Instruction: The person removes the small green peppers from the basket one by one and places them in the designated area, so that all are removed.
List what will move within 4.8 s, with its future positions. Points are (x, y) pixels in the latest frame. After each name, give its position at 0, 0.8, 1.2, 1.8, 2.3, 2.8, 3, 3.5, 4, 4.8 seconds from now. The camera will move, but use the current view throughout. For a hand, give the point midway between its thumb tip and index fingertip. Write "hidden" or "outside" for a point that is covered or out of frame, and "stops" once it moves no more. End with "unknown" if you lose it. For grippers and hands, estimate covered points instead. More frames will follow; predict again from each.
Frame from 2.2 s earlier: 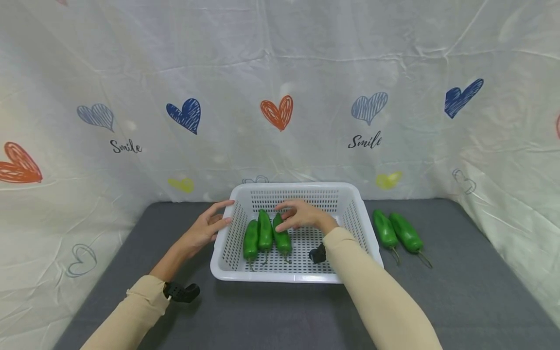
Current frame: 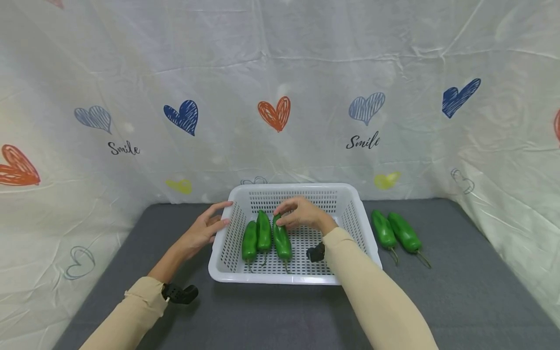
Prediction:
green pepper: (282, 239) (277, 227) (279, 216) (286, 208) (297, 205) (319, 202) (326, 202) (346, 201) (369, 199) (408, 210)
right hand: (274, 220) (271, 206) (275, 196) (282, 189) (294, 184) (317, 181) (324, 181) (344, 180) (369, 178) (405, 190)

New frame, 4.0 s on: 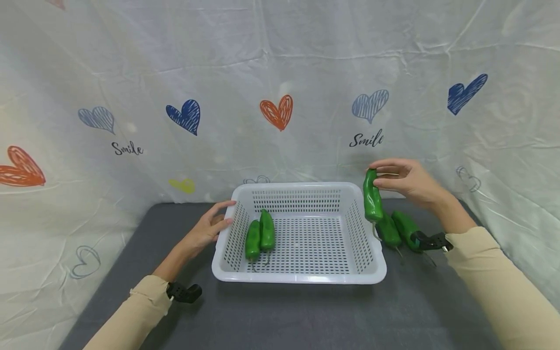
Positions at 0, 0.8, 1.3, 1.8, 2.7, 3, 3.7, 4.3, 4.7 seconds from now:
green pepper: (373, 198) (413, 209) (425, 218) (430, 226) (428, 231) stops
right hand: (373, 177) (410, 189) (419, 199) (423, 209) (420, 212) (422, 211) (427, 198) (403, 190) (385, 181)

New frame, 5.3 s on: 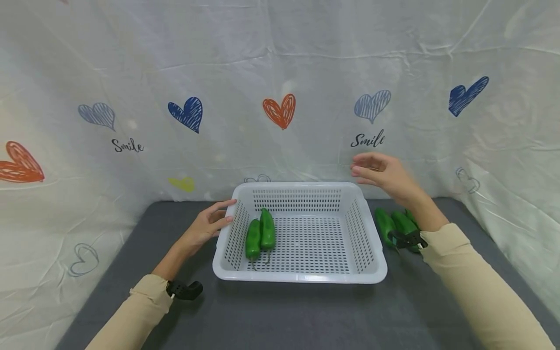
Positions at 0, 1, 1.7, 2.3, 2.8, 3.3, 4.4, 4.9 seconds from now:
right hand: (353, 167) (305, 167) (287, 181) (270, 191) (260, 200) (267, 213) (260, 218) (260, 221)

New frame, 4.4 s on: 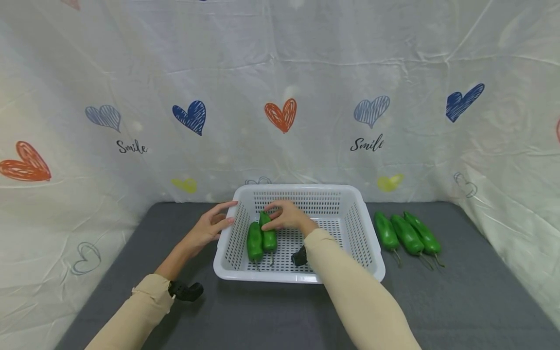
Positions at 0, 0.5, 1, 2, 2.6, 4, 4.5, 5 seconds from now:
green pepper: (269, 233) (268, 234) (268, 236) (269, 235) (268, 229) (278, 204) (289, 200) (295, 199)
right hand: (261, 220) (261, 222) (262, 224) (262, 224) (263, 218) (277, 193) (288, 188) (294, 186)

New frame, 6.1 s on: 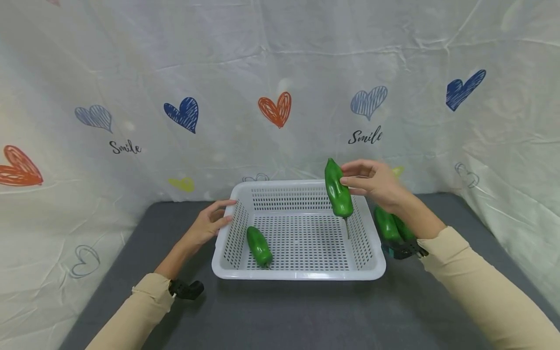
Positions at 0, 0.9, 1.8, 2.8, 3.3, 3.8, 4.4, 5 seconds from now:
green pepper: (339, 190) (380, 190) (431, 204) (446, 224) (441, 226) stops
right hand: (340, 177) (383, 176) (434, 194) (446, 213) (440, 214) (439, 214) (440, 199) (419, 189)

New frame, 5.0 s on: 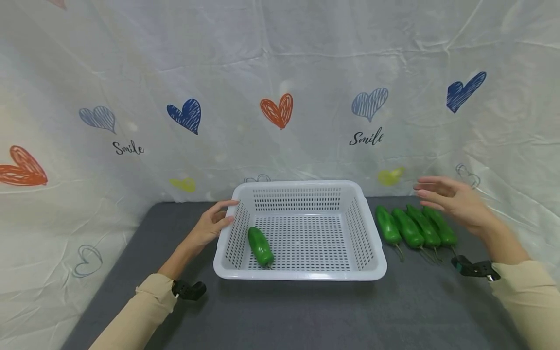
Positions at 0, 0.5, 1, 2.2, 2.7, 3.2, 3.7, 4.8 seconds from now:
right hand: (420, 190) (394, 185) (357, 175) (286, 185) (267, 198) (257, 212) (252, 227) (249, 234)

